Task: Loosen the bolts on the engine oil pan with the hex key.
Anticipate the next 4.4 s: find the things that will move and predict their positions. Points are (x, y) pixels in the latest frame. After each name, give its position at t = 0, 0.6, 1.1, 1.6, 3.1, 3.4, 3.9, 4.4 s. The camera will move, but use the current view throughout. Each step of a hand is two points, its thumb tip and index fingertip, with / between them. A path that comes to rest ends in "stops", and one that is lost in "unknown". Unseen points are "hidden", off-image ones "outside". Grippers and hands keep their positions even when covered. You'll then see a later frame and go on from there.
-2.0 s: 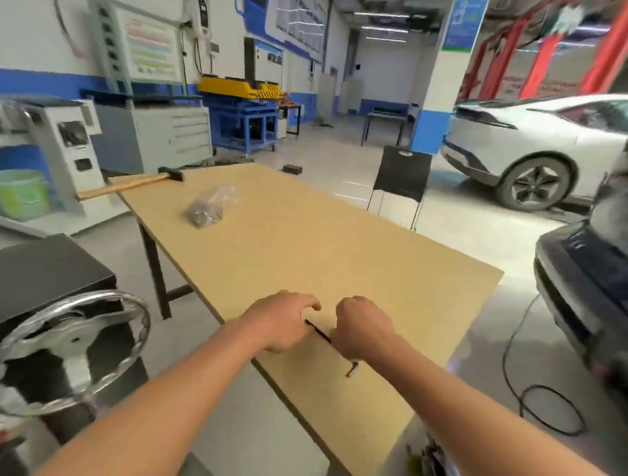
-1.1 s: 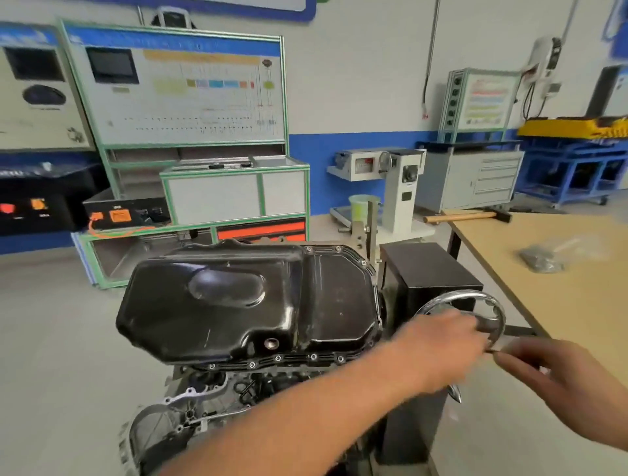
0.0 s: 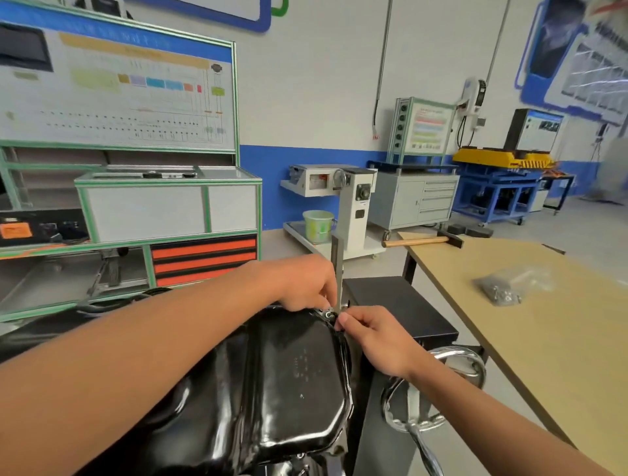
black L-shaped hex key: (336, 314) (337, 312) (336, 314) (332, 315) (342, 274) (340, 240) (320, 282) (325, 288)
left hand: (329, 304)/(335, 303) (335, 305)/(340, 308) (334, 308)/(337, 309) (333, 317)/(340, 322) (343, 290)/(341, 303) (335, 273)/(324, 285) (304, 289)/(301, 295) (309, 288)/(305, 295)
right hand: (338, 314)/(339, 338) (333, 314)/(351, 338) (336, 315)/(353, 338) (329, 316)/(341, 341) (329, 255)/(343, 265) (338, 233)/(360, 255) (342, 271)/(335, 275) (348, 282)/(340, 287)

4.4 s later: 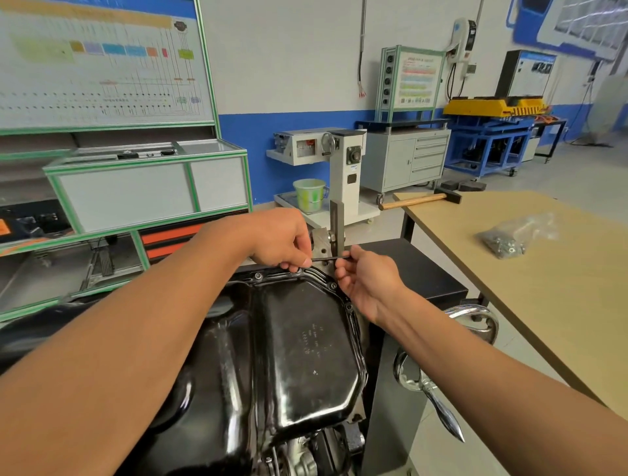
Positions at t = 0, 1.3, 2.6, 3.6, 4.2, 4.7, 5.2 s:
black L-shaped hex key: (327, 259) (322, 243) (262, 233) (250, 235) (205, 237) (219, 236) (221, 239)
left hand: (310, 260)/(307, 268) (311, 261)/(302, 272) (265, 202)/(268, 201) (242, 204)/(249, 203) (174, 214)/(178, 212) (221, 199)/(224, 193) (223, 205)/(228, 200)
right hand: (351, 250)/(343, 256) (340, 230)/(331, 239) (250, 259)/(260, 274) (243, 258)/(261, 280) (223, 254)/(239, 267) (206, 266)/(220, 280) (205, 267)/(221, 282)

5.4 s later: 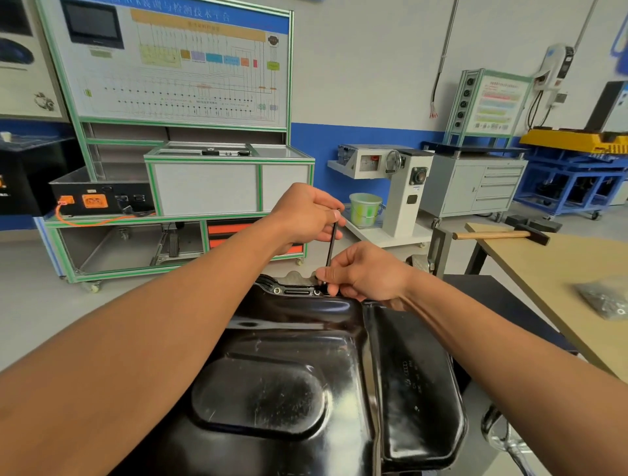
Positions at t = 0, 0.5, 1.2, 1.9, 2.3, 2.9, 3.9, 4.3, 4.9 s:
black L-shaped hex key: (331, 249) (315, 250) (271, 280) (284, 247) (288, 248) (280, 247) (239, 267) (240, 277) (226, 228)
left hand: (335, 215)/(342, 211) (310, 215)/(318, 211) (240, 269)/(240, 273) (287, 210)/(291, 205) (293, 209)/(299, 207) (282, 209)/(288, 208) (210, 252)/(209, 255) (208, 271)/(208, 274) (221, 197)/(223, 200)
right hand: (314, 273)/(331, 292) (310, 276)/(325, 292) (315, 276)/(318, 289) (270, 277)/(285, 292) (268, 277)/(289, 291) (265, 275)/(288, 289) (255, 279)/(269, 293) (270, 282)/(273, 288) (228, 265)/(250, 271)

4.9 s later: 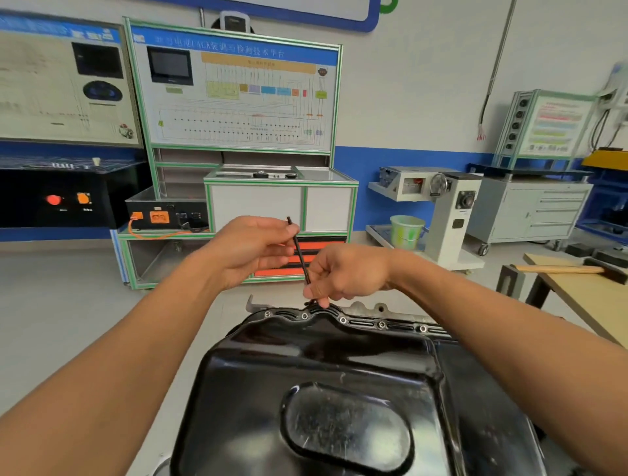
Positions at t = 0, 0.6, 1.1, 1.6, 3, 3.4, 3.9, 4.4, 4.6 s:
black L-shaped hex key: (301, 259) (313, 274) (311, 275) (272, 291) (272, 268) (272, 270) (254, 275) (222, 344) (229, 333)
left hand: (298, 231)/(298, 232) (322, 244)/(323, 250) (316, 245)/(319, 251) (256, 274)/(258, 270) (274, 239)/(280, 230) (276, 240)/(284, 230) (247, 247)/(252, 239) (203, 355)/(201, 368) (219, 341)/(226, 358)
right hand: (302, 294)/(324, 301) (297, 303)/(333, 305) (298, 303)/(331, 307) (294, 303)/(300, 312) (259, 298)/(281, 312) (258, 300)/(281, 312) (250, 302)/(273, 311) (242, 319)/(250, 326) (246, 308)/(265, 317)

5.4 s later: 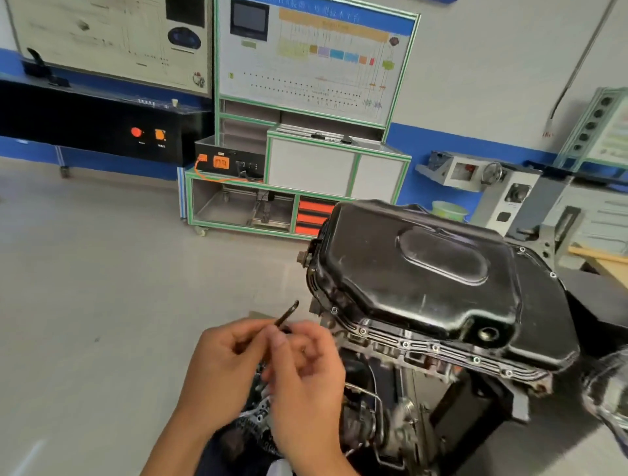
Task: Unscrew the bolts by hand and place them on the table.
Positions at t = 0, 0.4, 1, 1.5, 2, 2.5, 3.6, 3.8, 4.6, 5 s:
black L-shaped hex key: (281, 320) (322, 325) (319, 320) (317, 309) (326, 332) (321, 326) (316, 309) hidden hidden hidden
left hand: (275, 328)/(293, 325) (317, 327)/(334, 327) (311, 319)/(321, 328) (311, 308)/(320, 316) (321, 334)/(337, 334) (315, 322)/(318, 342) (311, 307)/(316, 314) (324, 331)/(329, 344) (363, 335)/(366, 349) (359, 332)/(355, 344)
right hand: (266, 333)/(274, 328) (329, 312)/(317, 343) (327, 313)/(307, 330) (325, 306)/(306, 314) (334, 324)/(321, 350) (330, 314)/(315, 339) (324, 305)/(305, 318) (326, 316)/(316, 345) (334, 386)/(331, 397) (318, 387)/(319, 388)

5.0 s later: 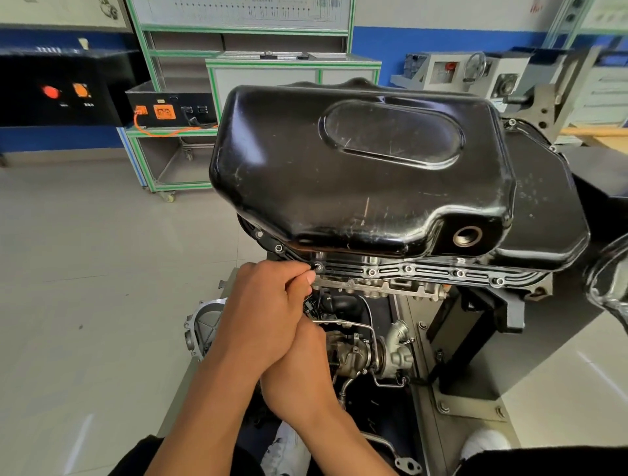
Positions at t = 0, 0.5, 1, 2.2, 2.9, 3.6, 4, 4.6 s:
black L-shaped hex key: hidden (314, 276) (316, 272) (385, 316) (374, 285) (375, 319) (406, 304) (426, 275)
left hand: (309, 270)/(308, 285) (309, 271)/(308, 282) (314, 273)/(322, 293) (378, 286)/(392, 291) (378, 280)/(379, 287) (373, 284)/(379, 299) (390, 277)/(398, 283) (394, 272)/(399, 270)
right hand: (271, 342)/(264, 347) (264, 331)/(254, 345) (291, 324)/(282, 356) (386, 347)/(395, 375) (351, 349)/(345, 382) (374, 348)/(369, 375) (428, 325)/(425, 353) (472, 273)/(461, 274)

